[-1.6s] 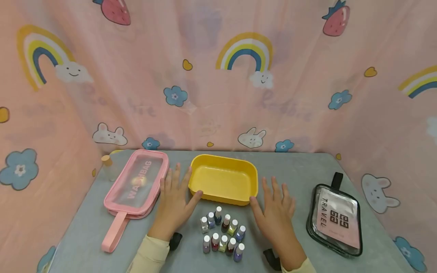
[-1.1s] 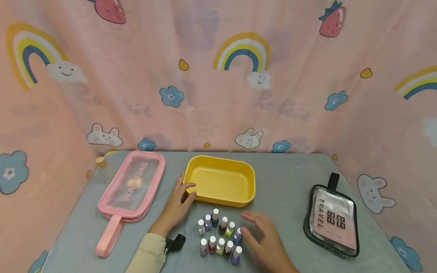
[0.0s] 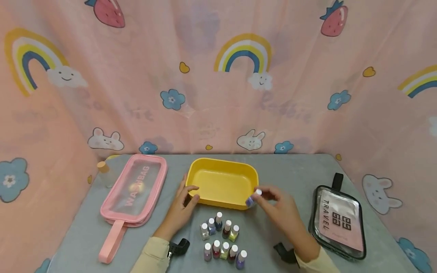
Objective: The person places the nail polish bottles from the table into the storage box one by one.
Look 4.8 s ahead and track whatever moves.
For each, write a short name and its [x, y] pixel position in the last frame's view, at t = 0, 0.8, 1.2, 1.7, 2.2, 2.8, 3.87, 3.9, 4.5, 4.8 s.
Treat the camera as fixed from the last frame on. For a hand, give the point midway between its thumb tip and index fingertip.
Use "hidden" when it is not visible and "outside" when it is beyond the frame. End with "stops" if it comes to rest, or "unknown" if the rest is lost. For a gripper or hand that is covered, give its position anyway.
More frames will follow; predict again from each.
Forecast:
periwinkle nail polish bottle: [253, 198] [241, 174] stops
yellow nail polish bottle: [234, 233] [234, 233] [234, 233] [234, 233] [234, 233] [234, 233] [247, 181] [246, 181] [244, 186] [244, 185]
right hand: [258, 192] [246, 170] [245, 174] [245, 172] [244, 173] [240, 230] [254, 176] [254, 177] [250, 181] [250, 180]

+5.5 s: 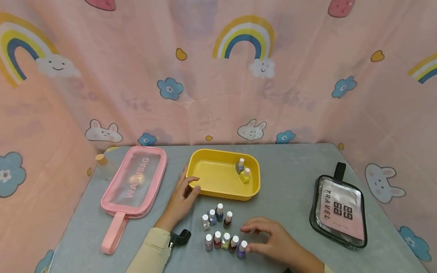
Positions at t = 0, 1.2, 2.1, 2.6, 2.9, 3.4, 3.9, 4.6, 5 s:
purple nail polish bottle: [242, 249] [251, 183] stops
dark brown nail polish bottle: [228, 220] [228, 220] [228, 220] [228, 220] [227, 219] [232, 164] [232, 162] stops
right hand: [248, 237] [256, 180] [257, 180] [232, 209] [233, 214] [239, 162] [238, 158] [237, 155] [231, 173]

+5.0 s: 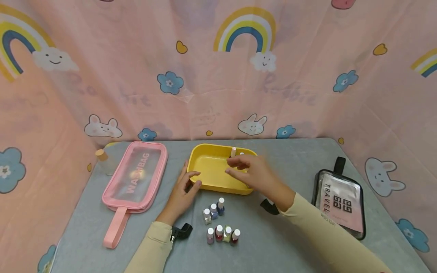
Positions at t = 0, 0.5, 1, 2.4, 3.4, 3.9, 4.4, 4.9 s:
navy nail polish bottle: [221, 206] [221, 207] [226, 172] [224, 162] stops
dark maroon nail polish bottle: [235, 237] [235, 237] [235, 237] [235, 237] [238, 213] [223, 164] [220, 168] [220, 168]
right hand: [232, 168] [225, 203] [231, 169] [234, 159] [244, 208] [231, 161] stops

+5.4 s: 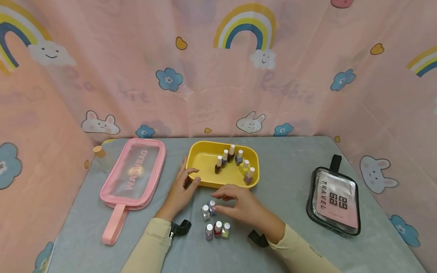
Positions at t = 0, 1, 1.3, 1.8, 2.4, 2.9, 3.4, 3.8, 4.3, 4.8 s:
lavender blue nail polish bottle: [212, 208] [214, 194] [214, 168] [212, 173] stops
silver nail polish bottle: [206, 212] [206, 212] [206, 212] [206, 212] [206, 212] [206, 213] [209, 173] [206, 173] [205, 177] [204, 176]
right hand: [219, 201] [219, 188] [220, 165] [218, 169] [211, 196] [209, 209] [216, 170] [212, 170] stops

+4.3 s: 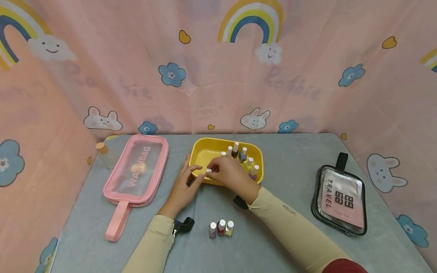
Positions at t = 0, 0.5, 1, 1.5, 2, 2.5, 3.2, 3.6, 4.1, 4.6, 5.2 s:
yellow-green nail polish bottle: [229, 228] [229, 228] [229, 228] [229, 229] [232, 208] [222, 169] [220, 175] stops
red nail polish bottle: [221, 227] [221, 227] [221, 227] [221, 227] [221, 227] [221, 227] [221, 227] [221, 227] [226, 216] [234, 167] [229, 175]
right hand: [213, 172] [215, 170] [235, 201] [234, 226] [240, 202] [228, 167] [226, 174] [227, 216] [231, 211] [237, 166] [232, 175]

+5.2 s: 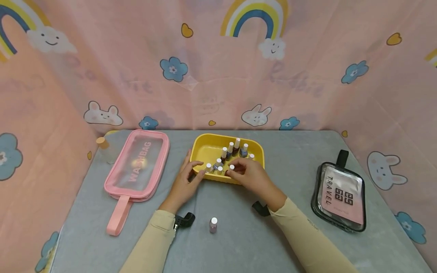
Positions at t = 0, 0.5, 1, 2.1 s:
mauve nail polish bottle: [213, 225] [213, 225] [213, 225] [239, 170]
right hand: [233, 171] [233, 170] [219, 217] [244, 167]

